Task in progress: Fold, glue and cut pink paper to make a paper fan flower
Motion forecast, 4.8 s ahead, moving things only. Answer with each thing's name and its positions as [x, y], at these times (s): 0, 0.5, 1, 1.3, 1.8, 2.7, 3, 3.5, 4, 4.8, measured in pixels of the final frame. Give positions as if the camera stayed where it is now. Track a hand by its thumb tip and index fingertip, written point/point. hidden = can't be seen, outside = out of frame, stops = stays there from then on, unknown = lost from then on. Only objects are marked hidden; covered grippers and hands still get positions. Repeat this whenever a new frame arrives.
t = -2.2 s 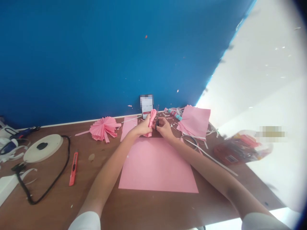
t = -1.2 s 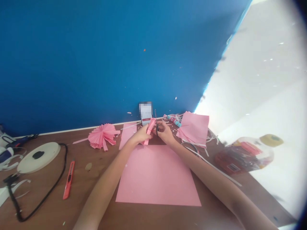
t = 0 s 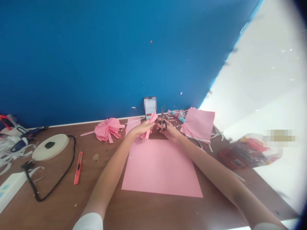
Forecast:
pleated pink paper bundle: [150, 125] [152, 126] [150, 125] [145, 123] [141, 125] [142, 122] [142, 123] [145, 125] stops
black-handled scissors: [163, 119] [159, 121] [172, 115] [162, 121] [152, 134] stops
left hand: [155, 125]/[155, 124] [158, 125]/[158, 128] [156, 124]/[156, 126] [149, 123]/[150, 122] [145, 120]/[147, 121] [144, 117]/[150, 118] [142, 118]/[149, 118] [145, 120]/[150, 122] [146, 123]/[151, 120] [146, 124]/[151, 121]
right hand: [160, 126]/[159, 119] [156, 129]/[158, 120] [169, 120]/[172, 115] [159, 127]/[160, 120] [154, 137]/[151, 134] [155, 138]/[152, 136] [154, 138]/[153, 137] [154, 137]/[152, 131] stops

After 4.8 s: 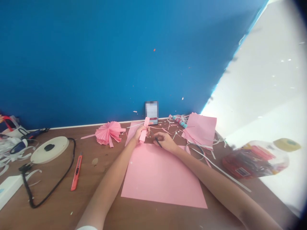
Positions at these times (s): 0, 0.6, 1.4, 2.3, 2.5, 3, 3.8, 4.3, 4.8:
left hand: [148, 128]/[153, 126] [149, 128]/[149, 129] stops

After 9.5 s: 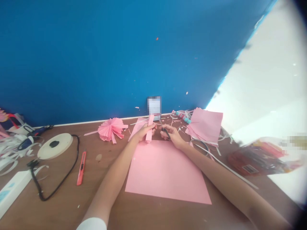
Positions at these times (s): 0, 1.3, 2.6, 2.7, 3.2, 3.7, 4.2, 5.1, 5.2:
pleated pink paper bundle: [150, 128] [144, 125] [146, 125] stops
black-handled scissors: [163, 129] [160, 131] [160, 131] [160, 131] [160, 132] [159, 133] stops
left hand: [156, 125]/[156, 128] [149, 120]/[151, 123] [151, 121]/[149, 125] [151, 121]/[148, 125] [151, 123]/[148, 125] stops
right hand: [161, 133]/[160, 129] [161, 135]/[158, 134] [160, 134]/[158, 133] [159, 135]/[158, 133] [159, 136]/[157, 134] [158, 139]/[156, 136] stops

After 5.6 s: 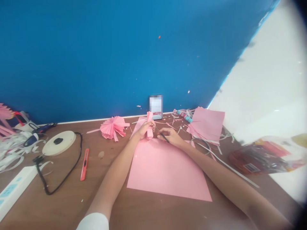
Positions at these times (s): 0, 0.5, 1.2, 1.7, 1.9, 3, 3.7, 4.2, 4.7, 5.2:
black-handled scissors: [160, 132] [160, 131] [161, 130] [165, 128] [166, 126] [167, 120] [192, 106] [167, 123] [161, 128] [161, 127]
left hand: [154, 123]/[152, 125] [154, 123]/[153, 125] [155, 124]/[153, 125] [154, 121]/[152, 126] [155, 121]/[156, 125] [156, 121]/[162, 123] [151, 119]/[159, 121] stops
right hand: [159, 137]/[158, 136] [159, 136]/[159, 135] [160, 135]/[159, 135] [163, 132]/[160, 130] [162, 131]/[163, 123] [167, 125]/[166, 118] [189, 111]/[191, 105] [167, 126]/[166, 121] [165, 133]/[161, 129] [165, 133]/[161, 129]

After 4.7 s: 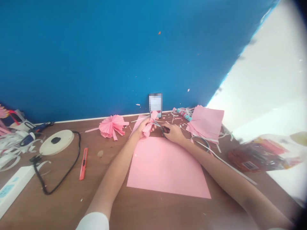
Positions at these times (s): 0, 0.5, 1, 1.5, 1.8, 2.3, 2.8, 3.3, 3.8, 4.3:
right hand: [165, 132]/[161, 128] [166, 132]/[161, 128] [166, 131]/[164, 132] [168, 132]/[166, 133] [169, 133]/[166, 133] [168, 133]/[166, 133] [166, 133]/[165, 133] [165, 135]/[164, 135] stops

